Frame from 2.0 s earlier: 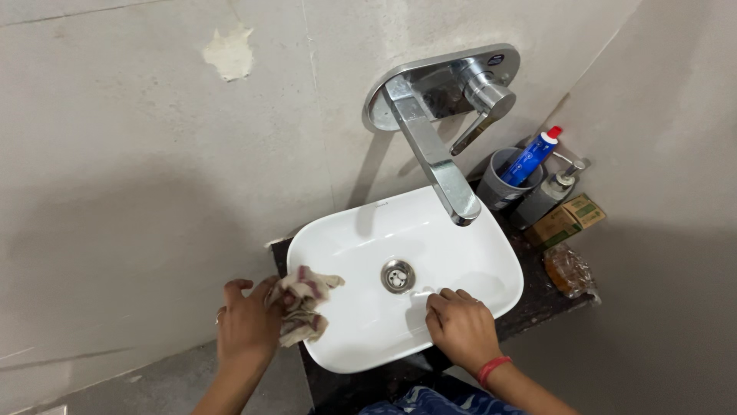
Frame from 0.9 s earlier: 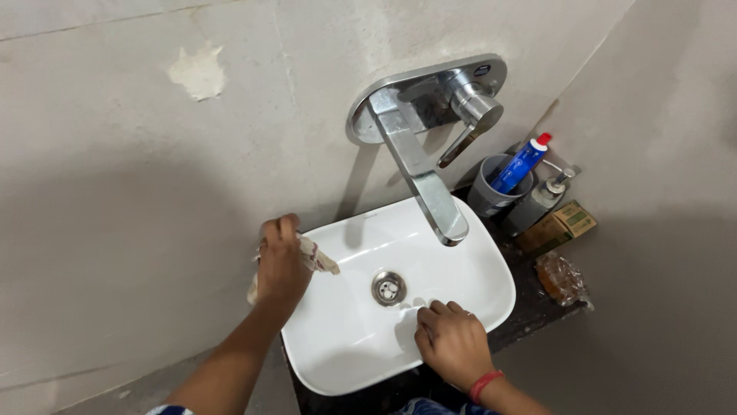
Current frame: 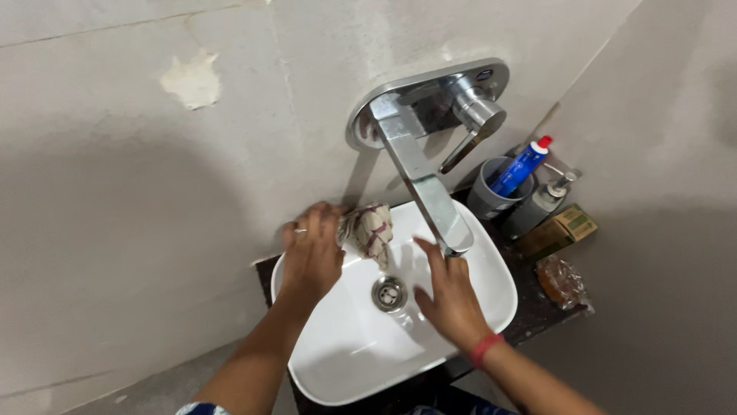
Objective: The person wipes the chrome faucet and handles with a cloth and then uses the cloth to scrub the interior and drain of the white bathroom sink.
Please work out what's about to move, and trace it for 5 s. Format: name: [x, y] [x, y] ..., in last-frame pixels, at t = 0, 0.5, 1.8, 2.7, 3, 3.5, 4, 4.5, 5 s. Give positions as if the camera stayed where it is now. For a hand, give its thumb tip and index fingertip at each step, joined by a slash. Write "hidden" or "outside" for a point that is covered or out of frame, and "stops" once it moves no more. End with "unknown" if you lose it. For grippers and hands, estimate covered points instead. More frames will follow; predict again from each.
beige cloth with maroon stripes: [366, 232] [345, 230] [333, 225] [492, 305] [483, 284] [479, 279] [408, 385] [337, 372] [471, 318]
left hand: [338, 250]/[338, 206] [305, 268]/[297, 250] [303, 266]/[300, 247] [302, 265]/[298, 248] [295, 270]/[297, 250] [299, 267]/[298, 251] stops
right hand: [416, 294]/[417, 239] [372, 249]/[348, 219] [346, 247]/[334, 222] [490, 308]/[522, 291] [484, 258]/[495, 244] [477, 271]/[495, 257] [407, 390]/[437, 384] outside/[331, 389] [509, 342]/[468, 319]

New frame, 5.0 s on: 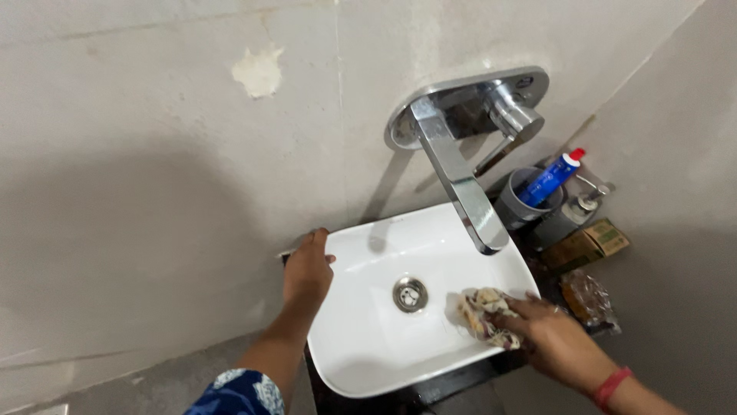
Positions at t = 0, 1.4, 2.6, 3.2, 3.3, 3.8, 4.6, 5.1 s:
beige cloth with maroon stripes: [488, 316] [405, 343] [466, 319] [403, 344] [457, 324] [363, 344] [415, 246] [373, 347]
right hand: [525, 342]/[486, 316] [435, 370]/[410, 346] [500, 348]/[475, 326] [435, 373]/[426, 364] [493, 345]/[472, 336] [368, 381]/[359, 364] [409, 285]/[410, 248] [410, 370]/[397, 364]

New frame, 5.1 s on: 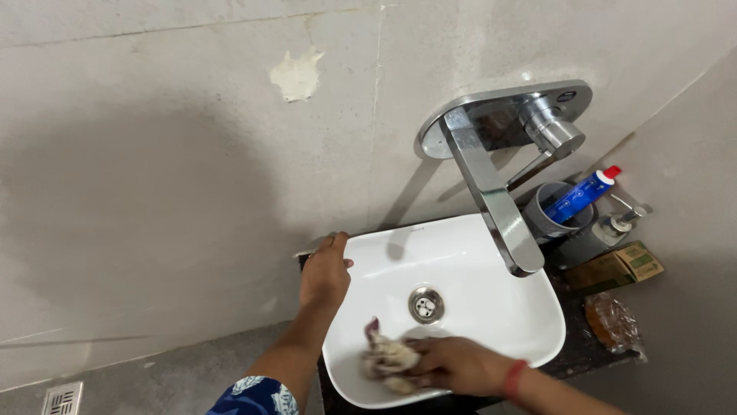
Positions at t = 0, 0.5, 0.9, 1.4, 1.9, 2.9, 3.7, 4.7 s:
beige cloth with maroon stripes: [389, 359] [402, 352] [417, 342] [404, 320] [418, 258] [484, 332] [485, 345] [551, 285]
right hand: [427, 387]/[412, 378] [427, 377]/[409, 370] [447, 368]/[430, 359] [426, 367]/[410, 354] [448, 278]/[437, 273] [483, 356]/[469, 335] [499, 378]/[477, 345] [548, 325]/[545, 292]

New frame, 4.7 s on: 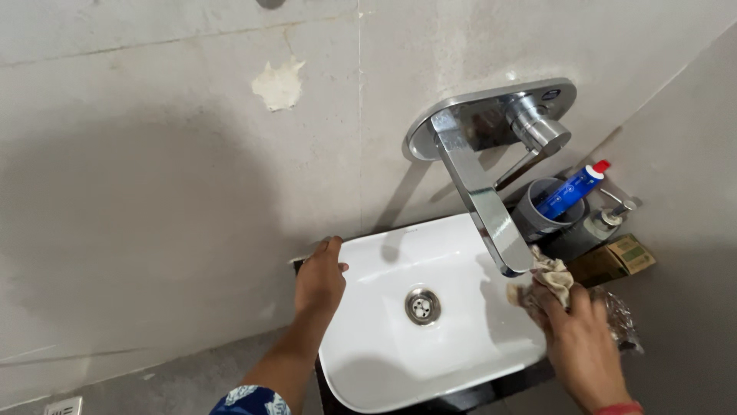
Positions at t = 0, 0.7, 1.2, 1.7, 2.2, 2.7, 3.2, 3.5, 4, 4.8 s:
beige cloth with maroon stripes: [545, 282] [427, 211] [377, 234] [474, 254] [463, 247] [360, 327] [458, 318] [376, 301] [418, 255] [360, 348]
right hand: [544, 322]/[540, 290] [443, 237]/[430, 206] [392, 248]/[366, 223] [473, 293]/[479, 253] [438, 271]/[464, 240] [361, 368]/[351, 335] [488, 341]/[480, 311] [376, 379]/[366, 315] [441, 289]/[416, 265] [357, 408]/[357, 352]

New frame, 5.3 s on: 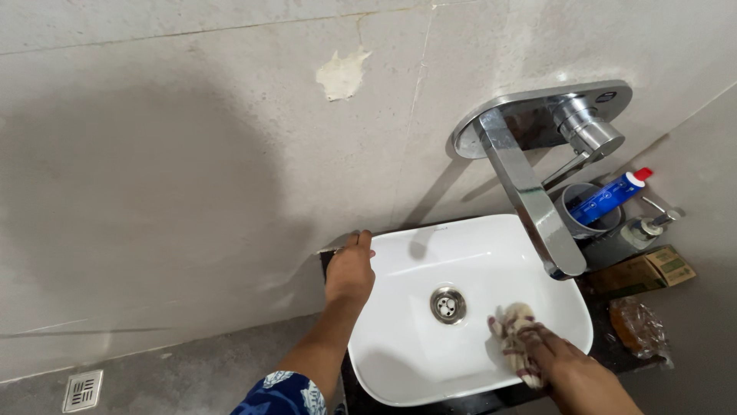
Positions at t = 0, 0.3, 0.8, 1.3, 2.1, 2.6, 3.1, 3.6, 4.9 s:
beige cloth with maroon stripes: [517, 337] [423, 361] [471, 347] [413, 363] [533, 302] [535, 327] [388, 361] [524, 324] [517, 309]
left hand: [365, 257]/[365, 248] [366, 254]/[364, 246] [363, 258]/[364, 246] [362, 255]/[363, 244] [363, 257]/[366, 245] [360, 256]/[363, 243] [358, 257]/[363, 242] [366, 247]/[361, 240] [489, 284]/[477, 309]
right hand: [534, 373]/[512, 336] [464, 390]/[451, 352] [489, 388]/[473, 370] [412, 390]/[399, 368] [563, 343]/[537, 318] [549, 356]/[540, 334] [408, 399]/[391, 384] [520, 353]/[511, 324] [567, 270]/[550, 281]

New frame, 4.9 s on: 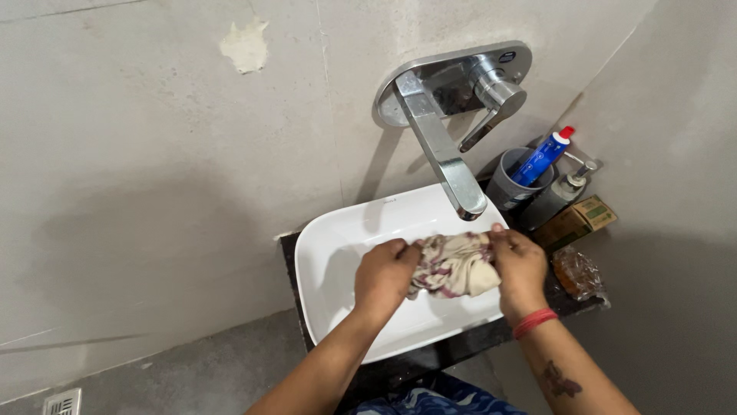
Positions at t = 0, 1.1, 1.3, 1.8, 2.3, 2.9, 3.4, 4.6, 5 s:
beige cloth with maroon stripes: [454, 265] [440, 266] [438, 272] [455, 296] [493, 270] [483, 238] [331, 211] [453, 188] [339, 212]
left hand: [419, 241]/[413, 267] [429, 241]/[436, 250] [427, 240]/[424, 247] [452, 246]/[437, 268] [347, 248]/[306, 214] [309, 270]/[294, 236] [315, 271]/[301, 238] stops
right hand: [498, 226]/[488, 239] [466, 245]/[447, 272] [481, 253]/[481, 256] [481, 256]/[462, 260] [478, 283]/[499, 256] [489, 237]/[503, 230] [331, 201]/[331, 191] [466, 186]/[467, 184] [344, 221]/[338, 215]

